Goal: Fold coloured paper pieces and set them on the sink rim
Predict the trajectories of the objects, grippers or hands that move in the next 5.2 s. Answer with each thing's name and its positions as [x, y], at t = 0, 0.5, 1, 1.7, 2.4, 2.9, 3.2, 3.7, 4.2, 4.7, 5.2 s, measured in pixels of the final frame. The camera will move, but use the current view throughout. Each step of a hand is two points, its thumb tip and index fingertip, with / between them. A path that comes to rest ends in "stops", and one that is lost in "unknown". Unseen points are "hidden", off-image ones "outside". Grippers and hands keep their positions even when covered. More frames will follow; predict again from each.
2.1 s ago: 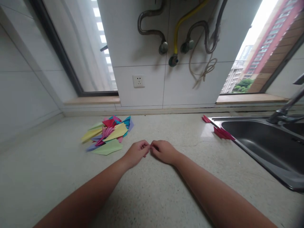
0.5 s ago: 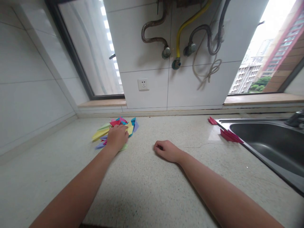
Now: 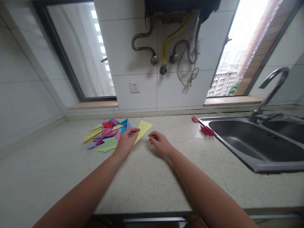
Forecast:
yellow paper airplane: [143, 129] [154, 140] [154, 140] [153, 138] [149, 141] [156, 136] stops
left hand: [139, 133]/[139, 130] [144, 135]/[153, 136] [153, 146]/[155, 141] [149, 144]/[151, 138] [150, 145]/[152, 140] [153, 148]/[153, 146] [151, 145]/[151, 146] [148, 143]/[148, 143] [147, 142]/[147, 142] [146, 140]/[146, 140] [146, 141]/[145, 138]
right hand: [150, 138]/[148, 137] [156, 142]/[155, 142] [158, 139]/[158, 141] [161, 137]/[160, 138] [156, 144]/[153, 143] [156, 141]/[156, 137] [156, 141]/[154, 136] [165, 133]/[165, 127] stops

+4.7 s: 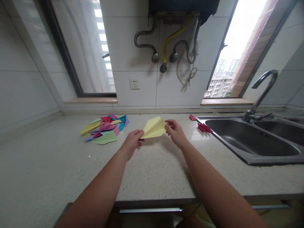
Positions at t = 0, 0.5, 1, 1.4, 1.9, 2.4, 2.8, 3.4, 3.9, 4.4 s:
yellow paper airplane: [154, 128] [154, 128] [154, 127] [153, 128] [153, 127] [151, 133] stops
left hand: [145, 132]/[145, 133] [145, 133]/[144, 131] [142, 132]/[142, 130] [142, 133]/[142, 129] [141, 133]/[141, 129] [141, 133]/[141, 130] [139, 129]/[142, 128] [143, 130]/[143, 130] [143, 131]/[143, 130] [143, 131]/[143, 127]
right hand: [166, 125]/[166, 122] [165, 126]/[166, 121] [165, 126]/[166, 120] [167, 125]/[167, 121] [167, 125]/[167, 120] [161, 131]/[158, 131] [163, 129]/[161, 130] stops

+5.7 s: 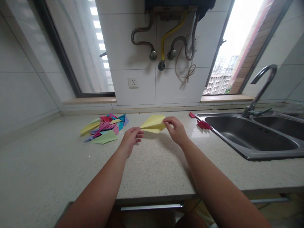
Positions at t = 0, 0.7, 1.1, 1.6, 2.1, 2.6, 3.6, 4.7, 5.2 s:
yellow paper airplane: [154, 124] [186, 130] [211, 140] stops
pink paper crane: [105, 126] [105, 126] [105, 126] [105, 126] [105, 126] [105, 126] hidden [125, 125] [143, 125]
left hand: [141, 128]/[141, 129] [147, 133]/[149, 135] [149, 135]/[150, 138] [149, 136]/[150, 138] [147, 135]/[149, 136] [146, 134]/[148, 136] [114, 124]/[114, 123] [125, 128]/[127, 122] [143, 126]/[143, 123]
right hand: [166, 122]/[163, 122] [196, 125]/[194, 126] [220, 134]/[217, 134] [224, 135]/[218, 131] [165, 125]/[159, 125] [156, 134]/[152, 133] [154, 133]/[150, 134] [154, 135]/[150, 136] [150, 130]/[148, 128]

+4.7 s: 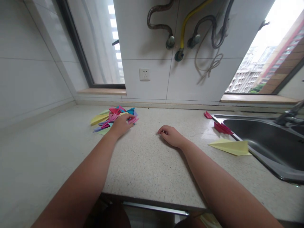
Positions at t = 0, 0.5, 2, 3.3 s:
pink paper crane: [133, 120] [153, 123] [156, 130] [158, 126]
left hand: [134, 123]/[136, 117] [152, 124]/[152, 119] [156, 129]/[157, 127] [158, 132]/[157, 127]
right hand: [163, 134]/[158, 134] [160, 128]/[157, 125] [158, 129]/[158, 131] [157, 130]/[158, 129]

